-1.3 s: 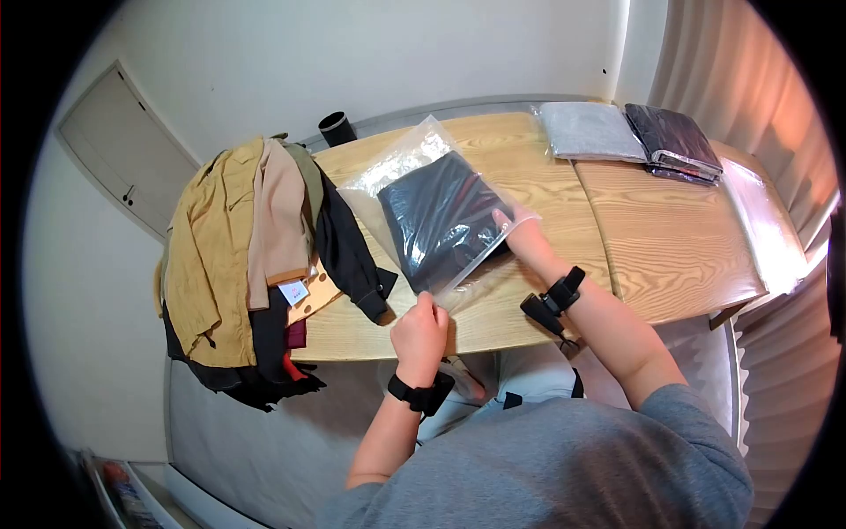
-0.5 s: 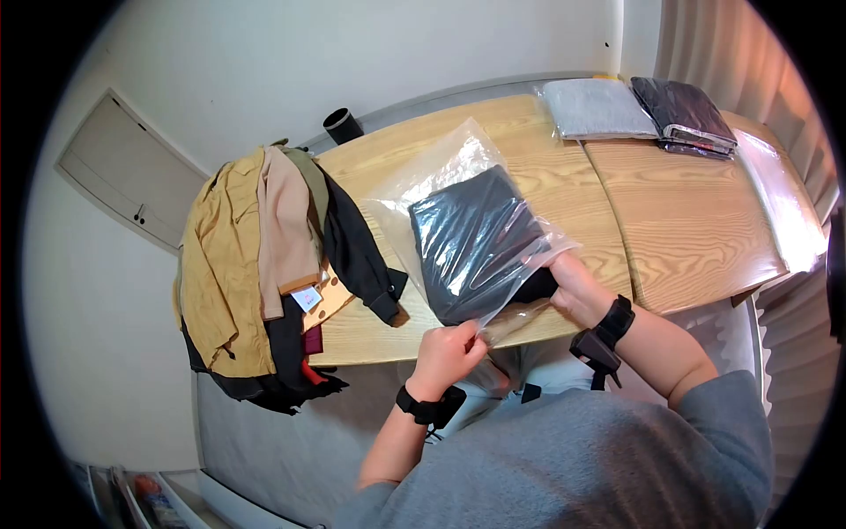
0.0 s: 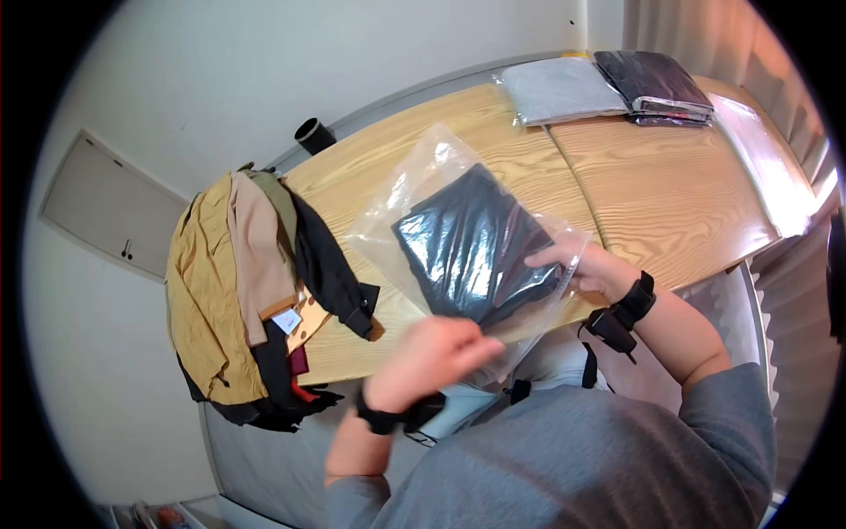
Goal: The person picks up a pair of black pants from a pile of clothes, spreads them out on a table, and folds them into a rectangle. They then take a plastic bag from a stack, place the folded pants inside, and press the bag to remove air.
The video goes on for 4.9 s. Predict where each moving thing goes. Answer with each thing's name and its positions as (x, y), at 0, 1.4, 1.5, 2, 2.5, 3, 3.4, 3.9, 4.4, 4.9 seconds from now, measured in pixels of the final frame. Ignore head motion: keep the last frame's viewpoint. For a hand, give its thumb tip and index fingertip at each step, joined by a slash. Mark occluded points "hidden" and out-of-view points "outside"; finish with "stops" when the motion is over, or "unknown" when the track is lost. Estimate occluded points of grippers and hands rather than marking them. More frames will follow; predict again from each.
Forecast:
folded black pants: (476, 249) (493, 242) (498, 238) (494, 237) (496, 231) (493, 230) (491, 228) (492, 215) (496, 194) (506, 209)
clear plastic zip bag: (468, 249) (482, 243) (496, 226) (479, 223) (483, 216) (480, 224) (478, 222) (483, 214) (494, 199) (504, 209)
left hand: (492, 338)/(475, 344) (415, 134)/(403, 139) (408, 128)/(383, 130) (469, 323)/(468, 343) (489, 314)/(492, 333) (500, 310)/(507, 329) (492, 309)/(501, 328) (492, 305)/(498, 324) (497, 296)/(502, 317) (523, 309)/(528, 326)
right hand: (526, 253)/(510, 230) (531, 240)/(527, 201) (535, 236)/(539, 185) (529, 235)/(529, 179) (524, 221)/(533, 202) (531, 262)/(518, 221) (487, 298)/(474, 247) (467, 275)/(459, 214) (453, 236)/(463, 179) (548, 198)/(550, 187)

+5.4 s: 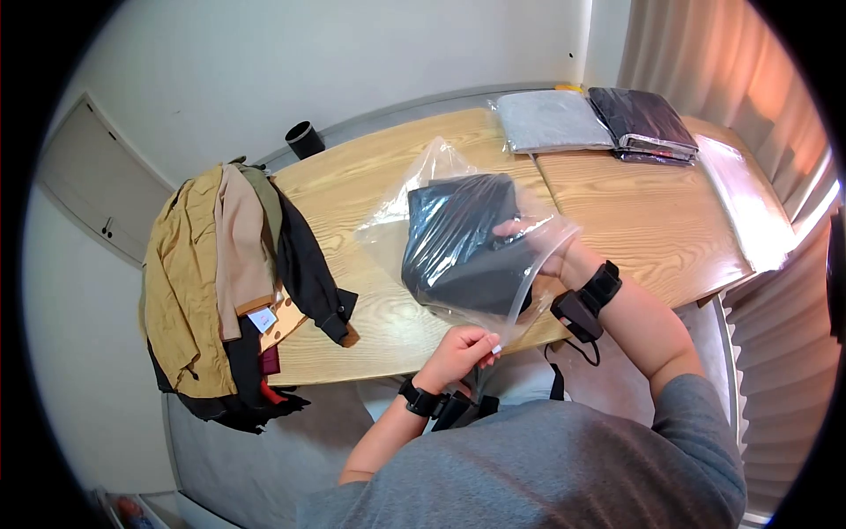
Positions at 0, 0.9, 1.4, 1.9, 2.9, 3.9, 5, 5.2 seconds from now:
folded black pants: (465, 245) (499, 219) (470, 228) (459, 229) (472, 217) (469, 221) (487, 263) (484, 263)
clear plastic zip bag: (467, 241) (523, 248) (498, 262) (489, 264) (491, 261) (493, 270) (498, 316) (500, 323)
left hand: (495, 333)/(496, 350) (541, 367)/(530, 381) (509, 388)/(491, 398) (367, 265)/(392, 277) (458, 336)/(449, 352) (433, 267)/(443, 287) (452, 304)/(457, 268) (454, 297)/(461, 264)
right hand: (493, 229)/(488, 191) (529, 220)/(519, 214) (489, 234)/(476, 242) (476, 242)/(470, 238) (484, 238)/(484, 238) (533, 239)/(539, 251) (579, 367)/(575, 379) (589, 395)/(585, 404)

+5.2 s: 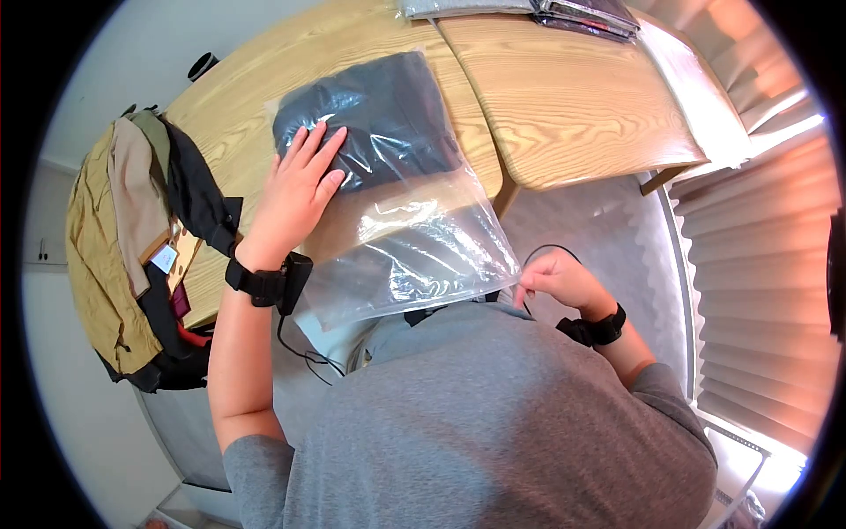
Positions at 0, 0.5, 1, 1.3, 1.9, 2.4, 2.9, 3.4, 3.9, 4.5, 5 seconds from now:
folded black pants: (364, 124) (356, 124) (357, 132) (361, 137) (357, 150) (349, 135) (354, 139) (348, 145) (345, 135) (348, 131) (349, 142)
clear plastic zip bag: (390, 190) (375, 179) (373, 163) (365, 144) (365, 150) (357, 136) (356, 140) (354, 145) (354, 138) (355, 132) (353, 144)
left hand: (331, 169)/(337, 131) (279, 247)/(299, 205) (287, 244)/(299, 232) (269, 214)/(294, 226) (280, 206)/(295, 223) (362, 187)/(342, 127) (370, 185)/(352, 128) (361, 180)/(349, 127) (359, 197)/(340, 135) (365, 197)/(352, 138) (327, 240)/(314, 184)
right hand: (520, 273)/(516, 284) (461, 199)/(442, 164) (489, 172)/(474, 167) (499, 123)/(486, 154) (431, 167)/(425, 141) (369, 158)/(363, 119) (384, 156)/(364, 124) (380, 152)/(368, 110) (365, 173)/(355, 129) (378, 178)/(362, 135) (434, 169)/(422, 127)

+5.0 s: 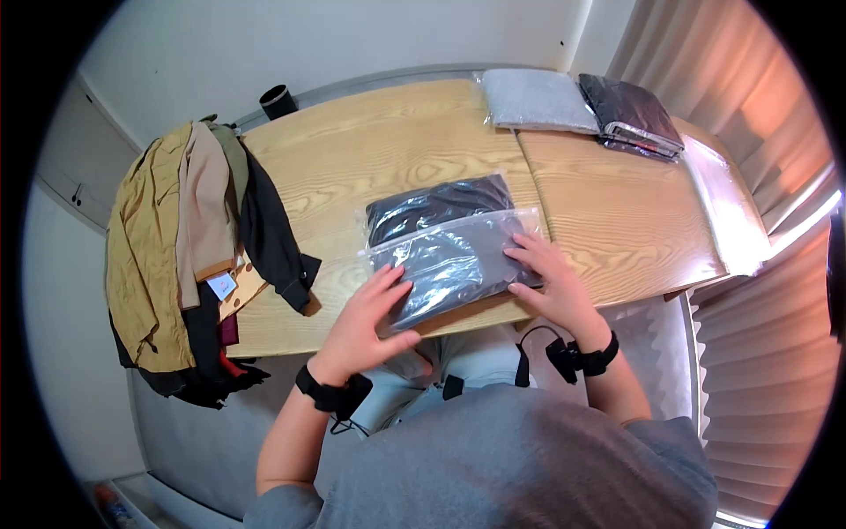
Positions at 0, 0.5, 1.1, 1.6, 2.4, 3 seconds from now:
folded black pants: (447, 249) (452, 250) (425, 184) (441, 265) (435, 257) (441, 264)
clear plastic zip bag: (449, 251) (455, 247) (425, 190) (441, 268) (435, 257) (443, 265)
left hand: (413, 329)/(410, 278) (370, 271)/(372, 235) (370, 223)/(361, 198) (372, 267)/(333, 254) unknown
right hand: (510, 286)/(507, 248) (532, 267)/(531, 208) (486, 207)/(496, 172) (499, 244)/(517, 211) (472, 295)/(441, 253) (516, 239)/(520, 226)

